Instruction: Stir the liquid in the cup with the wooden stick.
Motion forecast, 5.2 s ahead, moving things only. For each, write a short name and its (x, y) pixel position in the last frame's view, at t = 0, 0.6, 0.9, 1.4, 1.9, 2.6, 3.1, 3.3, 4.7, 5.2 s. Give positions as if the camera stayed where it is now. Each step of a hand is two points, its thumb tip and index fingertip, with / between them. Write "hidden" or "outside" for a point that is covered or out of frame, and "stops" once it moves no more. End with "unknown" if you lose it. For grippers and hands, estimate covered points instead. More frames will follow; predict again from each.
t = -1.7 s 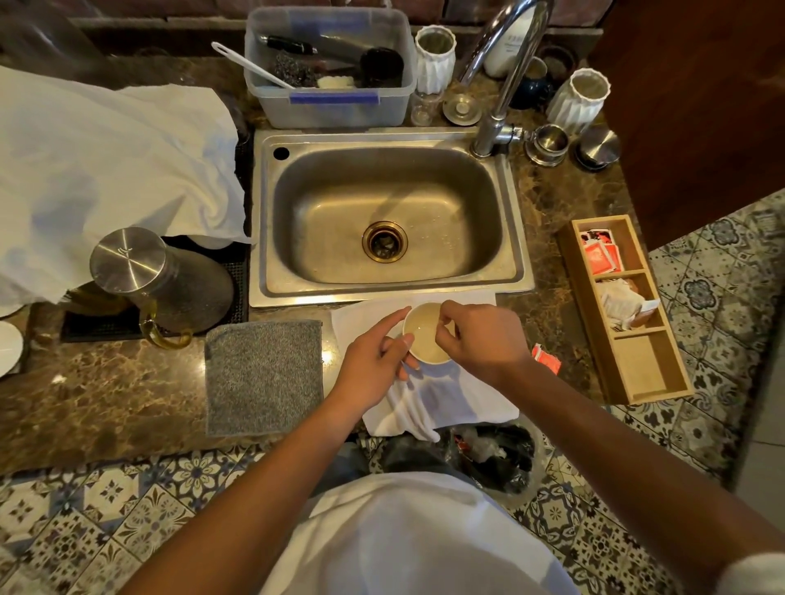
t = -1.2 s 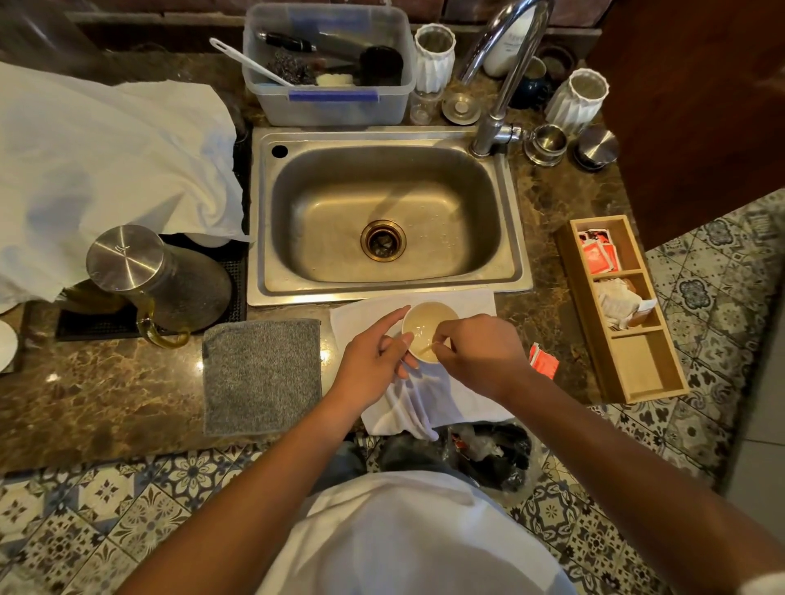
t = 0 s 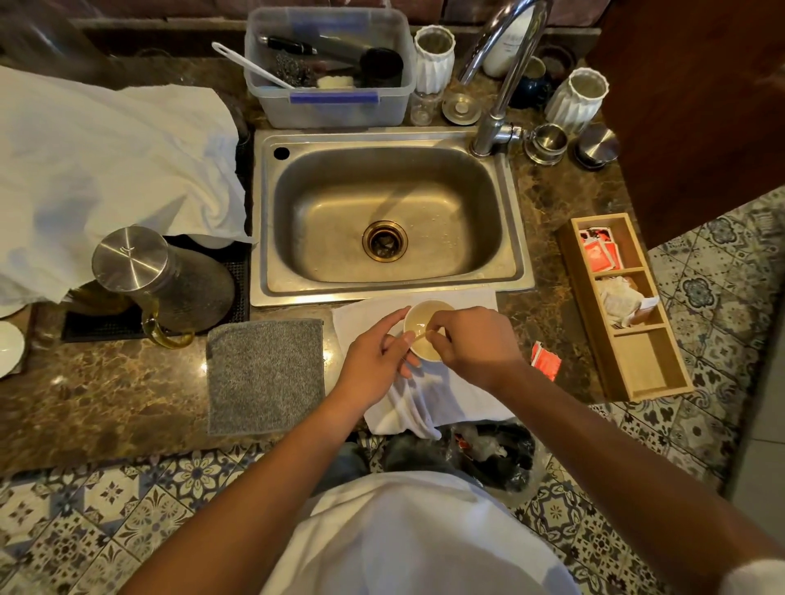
wooden stir stick: (421, 334) (430, 344) (444, 329) (425, 324) (424, 325) (438, 345) (449, 342) (422, 326) (432, 329) (433, 342)
right hand: (428, 326)/(429, 324) (436, 335)/(436, 339) (453, 318)/(454, 320) (436, 312)/(438, 312) (435, 313)/(436, 314) (454, 329)/(454, 336) (449, 333)/(453, 337) (433, 318)/(436, 316) (445, 320)/(449, 319) (444, 333)/(446, 333)

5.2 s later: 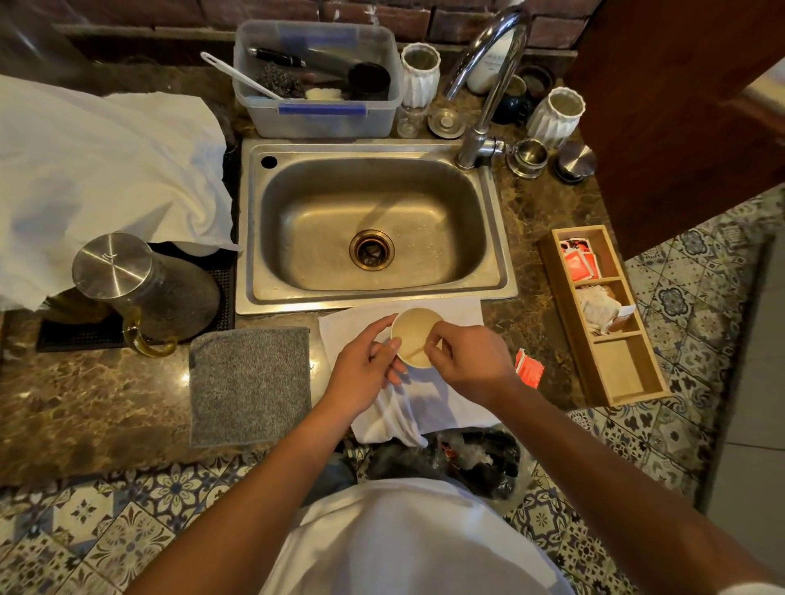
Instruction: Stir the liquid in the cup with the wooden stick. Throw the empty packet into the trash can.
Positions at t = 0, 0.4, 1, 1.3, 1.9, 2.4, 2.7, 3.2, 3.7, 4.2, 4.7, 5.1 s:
wooden stir stick: (420, 350) (431, 331) (463, 345) (456, 347) (543, 351) (545, 363) (544, 362) (539, 352) stops
left hand: (397, 339)/(397, 316) (396, 340)/(396, 318) (395, 342)/(396, 318) (396, 342)/(395, 318) (396, 341)/(396, 322) (396, 342)/(396, 323) (396, 342)/(394, 322) (379, 343)/(383, 335) (528, 373)/(531, 374) (518, 353)/(526, 335) (528, 353)/(531, 342) (523, 349)/(523, 346)
right hand: (430, 340)/(432, 341) (464, 327)/(461, 332) (500, 353)/(490, 359) (501, 357)/(492, 365) (570, 391)/(550, 393) (566, 399)/(553, 410) (564, 396)/(552, 409) (554, 381)/(544, 396) (536, 371)/(546, 369) (534, 377)/(547, 366) (532, 377)/(549, 371) (535, 377)/(552, 375)

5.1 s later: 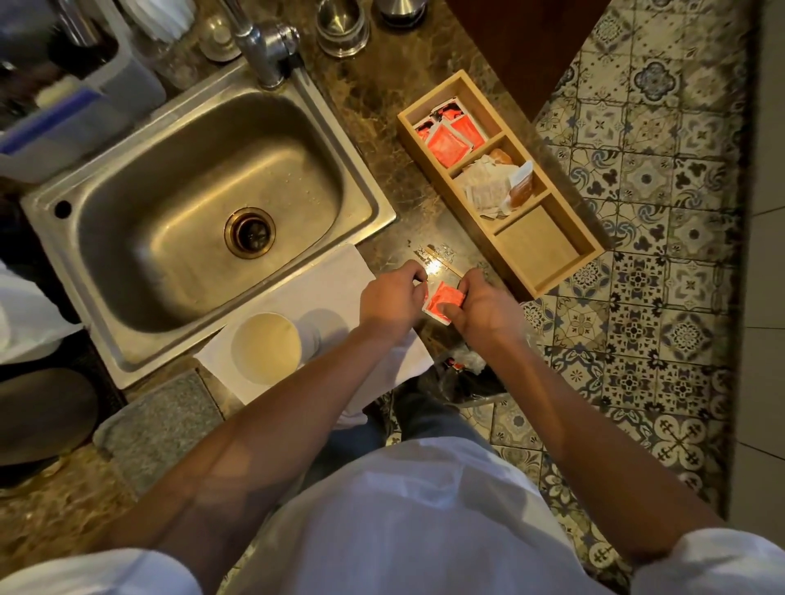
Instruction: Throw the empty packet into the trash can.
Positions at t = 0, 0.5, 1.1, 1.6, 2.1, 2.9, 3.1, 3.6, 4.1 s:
empty red packet: (444, 302) (446, 301) (408, 312) (365, 401) (386, 446) (524, 468) (517, 443) (498, 405) (481, 387)
left hand: (421, 279)/(423, 273) (403, 286)/(409, 285) (378, 311)/(387, 309) (342, 394)/(353, 393) (370, 428)/(376, 440) (505, 460)/(514, 478) (500, 438)/(503, 450) (486, 401)/(488, 409) (470, 382)/(469, 390)
right hand: (445, 304)/(465, 291) (445, 299)/(450, 306) (414, 307)/(403, 309) (365, 399)/(364, 407) (401, 454)/(390, 471) (525, 470)/(524, 488) (519, 442)/(520, 464) (499, 404)/(497, 420) (480, 388)/(480, 400)

